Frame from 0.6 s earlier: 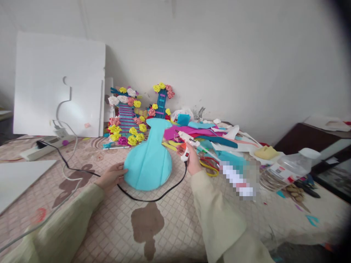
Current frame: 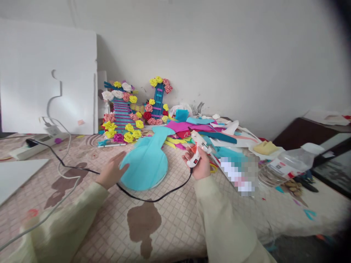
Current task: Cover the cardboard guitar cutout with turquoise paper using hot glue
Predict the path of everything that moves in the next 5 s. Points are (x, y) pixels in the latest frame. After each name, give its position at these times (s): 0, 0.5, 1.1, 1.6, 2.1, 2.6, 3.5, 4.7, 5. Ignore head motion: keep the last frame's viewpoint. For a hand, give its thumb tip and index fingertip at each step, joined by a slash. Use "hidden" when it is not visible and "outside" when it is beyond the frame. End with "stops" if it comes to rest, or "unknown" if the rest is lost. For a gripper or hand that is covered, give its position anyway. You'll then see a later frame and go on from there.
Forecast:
white hot glue gun: (199, 145) (199, 146) (199, 148) (199, 148) (200, 147) (199, 147) (198, 148) (197, 148) (190, 153)
left hand: (133, 164)/(132, 154) (161, 187)/(167, 171) (160, 188)/(166, 172) (164, 165)/(166, 154) (165, 175)/(168, 161) (167, 180)/(168, 162) (159, 180)/(165, 170) (157, 175)/(158, 177) (149, 168)/(148, 171)
right hand: (198, 147)/(193, 147) (198, 148)/(194, 149) (196, 150)/(193, 148) (196, 150)/(194, 148) (197, 149)/(194, 148) (196, 149)/(193, 149) (196, 150)/(193, 150) (194, 150)/(191, 152) (184, 154)/(183, 158)

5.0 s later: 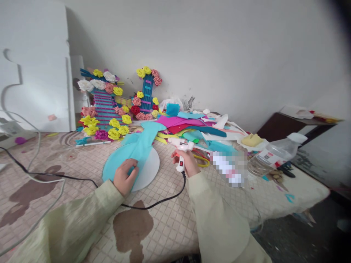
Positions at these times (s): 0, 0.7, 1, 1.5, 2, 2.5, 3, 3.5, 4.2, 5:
white hot glue gun: (182, 148) (166, 146) (164, 144) (163, 144) (163, 143) (163, 144) (166, 146) (170, 150) (173, 158) (175, 168)
left hand: (137, 167)/(136, 170) (129, 163)/(124, 169) (129, 160)/(123, 169) (129, 158)/(123, 169) (129, 161)/(123, 169) (129, 159)/(123, 168) (128, 159)/(122, 169) (129, 160)/(122, 169) (129, 163)/(123, 169) (129, 163)/(124, 169)
right hand: (176, 150)/(174, 154) (160, 152)/(161, 157) (159, 151)/(160, 155) (158, 150)/(160, 155) (157, 149)/(161, 156) (158, 151)/(162, 156) (160, 152)/(165, 158) (164, 157)/(169, 163) (168, 166)/(174, 172) (171, 179)/(176, 184)

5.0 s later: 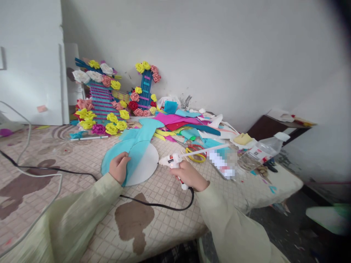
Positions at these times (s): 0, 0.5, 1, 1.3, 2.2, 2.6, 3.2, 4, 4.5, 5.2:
white hot glue gun: (175, 163) (180, 163) (161, 182) (160, 181) (165, 181) (170, 180) (169, 180) (177, 172) (178, 168) (191, 160)
left hand: (130, 157)/(124, 163) (129, 157)/(124, 163) (132, 152)/(130, 160) (133, 152)/(131, 161) (133, 151)/(129, 162) (133, 151)/(128, 162) (133, 152)/(126, 164) (133, 152)/(126, 164) (134, 152)/(126, 164) (146, 170)/(149, 167)
right hand: (171, 173)/(176, 177) (174, 176)/(176, 183) (155, 196)/(158, 202) (153, 197)/(157, 202) (157, 194)/(163, 200) (162, 194)/(166, 198) (163, 192)/(168, 198) (169, 182)/(174, 190) (171, 177)/(175, 185) (183, 167)/(183, 174)

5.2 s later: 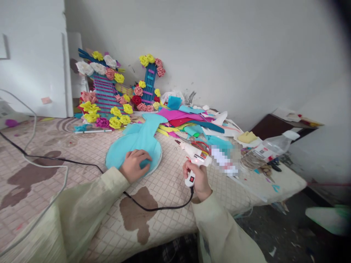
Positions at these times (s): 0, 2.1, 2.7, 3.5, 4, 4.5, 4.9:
white hot glue gun: (195, 156) (43, 152) stops
thin wooden stick: hidden (195, 153) (153, 133) (140, 145) (145, 147) (149, 148) (150, 149)
left hand: (149, 164)/(152, 162) (70, 171)/(74, 161) (148, 153)/(146, 141) (137, 152)/(142, 150) (141, 157)/(146, 155) (144, 157)/(150, 158) (147, 157)/(151, 158)
right hand: (187, 162)/(187, 170) (204, 162)/(200, 163) (166, 139)/(162, 138) (144, 139)/(141, 142) (154, 138)/(143, 139) (160, 140)/(150, 142) (160, 140)/(152, 142)

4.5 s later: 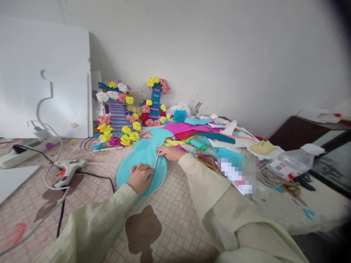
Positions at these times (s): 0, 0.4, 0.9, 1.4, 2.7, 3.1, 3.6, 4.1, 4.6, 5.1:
thin wooden stick: (155, 164) (156, 165) (158, 169) (159, 170) (163, 172) (166, 172) (157, 183) (158, 184) (164, 178) (164, 186)
left hand: (150, 174)/(156, 173) (153, 174)/(158, 174) (158, 174)/(162, 172) (163, 173)/(163, 170) (152, 174)/(155, 165) (152, 174)/(155, 165) (149, 170)/(153, 163) (152, 188)/(158, 176) (161, 210)/(167, 197) (157, 204)/(164, 200)
right hand: (166, 154)/(156, 157) (167, 155)/(158, 157) (166, 156)/(161, 158) (166, 158)/(161, 160) (164, 161)/(163, 159) (168, 162)/(166, 163) (163, 167)/(161, 170) (164, 182)/(160, 173) (170, 179)/(165, 176) (169, 175)/(168, 177)

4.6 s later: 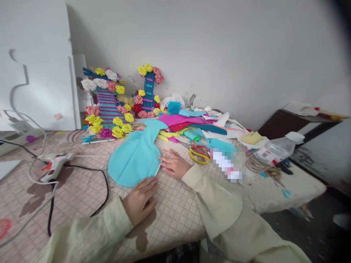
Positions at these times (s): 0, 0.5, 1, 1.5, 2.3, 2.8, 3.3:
thin wooden stick: (158, 169) (158, 176) (144, 178) (146, 179) (147, 181) (150, 182) (156, 166)
left hand: (155, 198)/(161, 185) (151, 193)/(158, 189) (132, 186)/(137, 183) (134, 187)/(143, 182) (135, 189)/(143, 187) (136, 191)/(143, 190) (131, 188)/(137, 186)
right hand: (164, 169)/(159, 166) (163, 166)/(162, 168) (158, 170)/(157, 172) (158, 172)/(155, 175) (161, 174)/(156, 177) (161, 175)/(160, 177) (170, 161)/(168, 163)

